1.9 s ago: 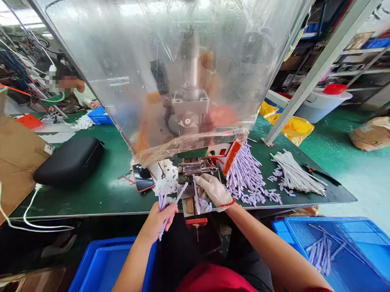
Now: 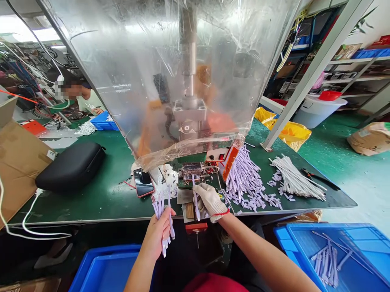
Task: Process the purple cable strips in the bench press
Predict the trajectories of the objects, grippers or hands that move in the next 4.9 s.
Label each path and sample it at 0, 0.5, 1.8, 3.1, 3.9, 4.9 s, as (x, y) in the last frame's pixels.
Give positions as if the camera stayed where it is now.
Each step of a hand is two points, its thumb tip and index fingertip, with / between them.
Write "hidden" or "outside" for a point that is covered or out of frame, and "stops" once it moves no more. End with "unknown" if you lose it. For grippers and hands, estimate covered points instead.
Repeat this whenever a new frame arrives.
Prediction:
bundle of purple cable strips: (162, 225) (164, 221) (183, 198) (162, 218) (176, 210) (160, 222)
purple cable strip: (196, 198) (196, 200) (192, 198) (180, 207) hidden hidden
purple cable strip: hidden hidden hidden (193, 198) (194, 198) (168, 213)
left hand: (170, 206)/(173, 215) (177, 207)/(177, 219) (196, 190)/(194, 198) (177, 212)/(175, 222) (189, 194)/(187, 198) (170, 205)/(167, 218)
right hand: (193, 185)/(197, 193) (194, 183)/(198, 190) (251, 164)/(251, 164) (194, 186)/(196, 194) (232, 168)/(237, 174) (192, 187)/(196, 195)

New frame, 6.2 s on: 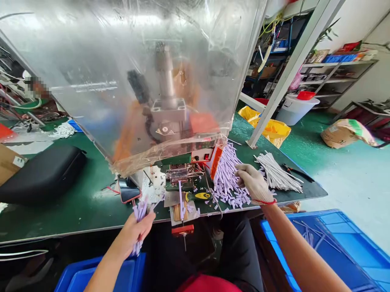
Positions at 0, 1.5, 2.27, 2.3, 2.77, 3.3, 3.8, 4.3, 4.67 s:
bundle of purple cable strips: (140, 225) (141, 231) (160, 222) (159, 223) (146, 225) (167, 210) (141, 233) (144, 231) (159, 220)
purple cable strip: (181, 200) (151, 222) hidden hidden hidden hidden hidden hidden hidden
purple cable strip: hidden (181, 200) (181, 201) (181, 201) (181, 201) (176, 202) (151, 216) (155, 217) (172, 215)
left hand: (156, 210)/(147, 229) (153, 213)/(151, 230) (174, 218)/(166, 226) (175, 219)/(168, 225) (157, 207)/(156, 208) (181, 198)/(179, 205) (152, 213)/(154, 223) (157, 213)/(158, 223) (170, 215)/(167, 229)
right hand: (238, 169)/(235, 168) (178, 189)/(179, 198) (176, 200)/(181, 208) (176, 201)/(181, 210) (225, 170)/(227, 173) (227, 175)/(227, 178) (179, 190)/(182, 198) (178, 187)/(182, 196) (176, 196)/(181, 203)

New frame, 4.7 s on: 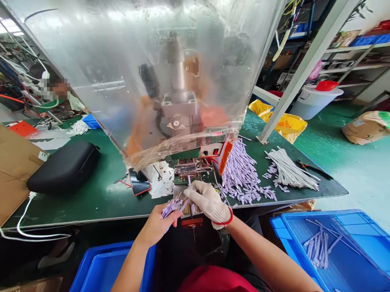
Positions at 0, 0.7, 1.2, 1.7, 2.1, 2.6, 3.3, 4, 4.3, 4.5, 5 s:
bundle of purple cable strips: (170, 212) (174, 206) (170, 208) (166, 218) (165, 219) (160, 219) (157, 222) (168, 214) (154, 225) (166, 210) (175, 201)
purple cable strip: (191, 194) (191, 194) (181, 198) (174, 207) (174, 210) (169, 209) (165, 210) (185, 206) (165, 215) hidden hidden
purple cable strip: hidden hidden hidden hidden (225, 189) (217, 199) (191, 193) (192, 194) (192, 194) (192, 194) (186, 195)
left hand: (180, 208)/(178, 221) (185, 193)/(184, 194) (182, 196)/(181, 205) (176, 203)/(175, 212) (175, 204)/(175, 214) (171, 204)/(170, 214) (167, 206)/(167, 216) (184, 211)/(177, 221) (170, 212)/(168, 218) (175, 196)/(172, 200) (189, 191)/(186, 198)
right hand: (186, 190)/(191, 197) (234, 171)/(237, 172) (238, 174)/(238, 172) (231, 180)/(233, 177) (226, 176)/(228, 179) (215, 179)/(212, 184) (189, 181)/(193, 187) (188, 194)/(193, 202) (238, 169)/(234, 173) (231, 164)/(233, 166) (241, 162)/(240, 165)

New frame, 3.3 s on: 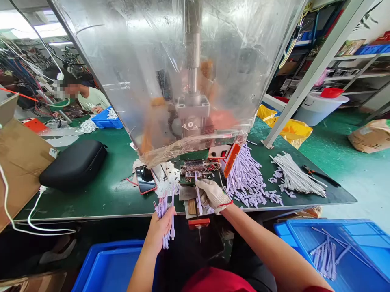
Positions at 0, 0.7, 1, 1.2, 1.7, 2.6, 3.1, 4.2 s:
bundle of purple cable strips: (164, 221) (176, 212) (163, 222) (174, 209) (182, 201) (165, 220) (176, 211) (183, 199)
purple cable strip: (172, 209) (193, 206) (173, 213) hidden hidden hidden hidden hidden
purple cable strip: (198, 193) (199, 194) (199, 194) (199, 194) (193, 195) (174, 208) (191, 205) hidden
left hand: (174, 205)/(173, 215) (192, 210)/(185, 220) (178, 211)/(175, 217) (182, 195)/(179, 200) (196, 191)/(193, 198) (175, 203)/(177, 214) (189, 206)/(184, 219) (193, 189)/(192, 197)
right hand: (196, 181)/(200, 187) (196, 194)/(200, 202) (245, 171)/(241, 176) (237, 166)/(239, 169) (248, 164)/(247, 168) (195, 182)/(198, 191) (197, 191)/(198, 194) unknown

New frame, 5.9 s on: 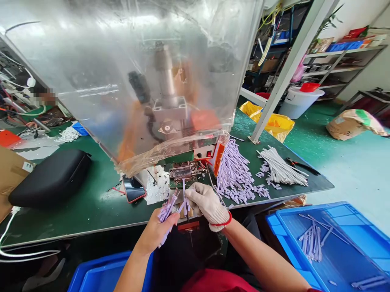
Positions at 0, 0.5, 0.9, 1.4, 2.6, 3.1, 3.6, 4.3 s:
bundle of purple cable strips: (166, 215) (168, 210) (168, 211) (153, 224) (150, 231) (168, 207) (169, 204) (150, 221)
purple cable strip: (185, 196) (185, 196) (177, 199) (161, 215) (168, 216) hidden hidden hidden
left hand: (180, 213)/(174, 226) (180, 200)/(178, 202) (180, 196)/(180, 205) (162, 207)/(164, 219) (163, 218)/(158, 234) (176, 193)/(178, 192) (181, 192)/(177, 203) (158, 205)/(160, 215)
right hand: (184, 190)/(189, 198) (232, 175)/(235, 177) (230, 181)/(233, 183) (182, 186)/(184, 197) (218, 173)/(216, 181) (229, 161)/(232, 161) (234, 165)/(234, 162) (182, 187)/(186, 194)

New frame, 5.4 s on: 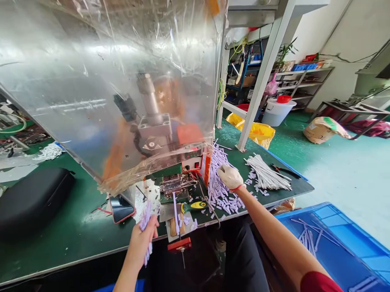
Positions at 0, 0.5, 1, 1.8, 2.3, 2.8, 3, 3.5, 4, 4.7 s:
bundle of purple cable strips: (147, 229) (163, 219) (149, 235) (138, 247) (138, 250) (156, 239) (159, 241) (132, 248) (162, 222) (143, 237)
purple cable strip: (175, 213) (171, 211) (159, 226) hidden hidden hidden hidden hidden hidden hidden
left hand: (162, 213)/(163, 221) (172, 207)/(173, 217) (157, 225)/(159, 236) (147, 228)/(151, 237) (149, 230)/(152, 240) (165, 237)/(163, 249) (171, 237)/(165, 251) (146, 231)/(141, 248) (173, 211)/(173, 209) (153, 219)/(155, 227)
right hand: (219, 170)/(219, 173) (217, 172)/(221, 177) (215, 168)/(216, 168) (174, 202)/(180, 209) (174, 201)/(179, 208) (168, 210)/(172, 218) (180, 210)/(184, 219) (228, 180)/(228, 183) (216, 191)/(220, 197) (177, 208)/(182, 217)

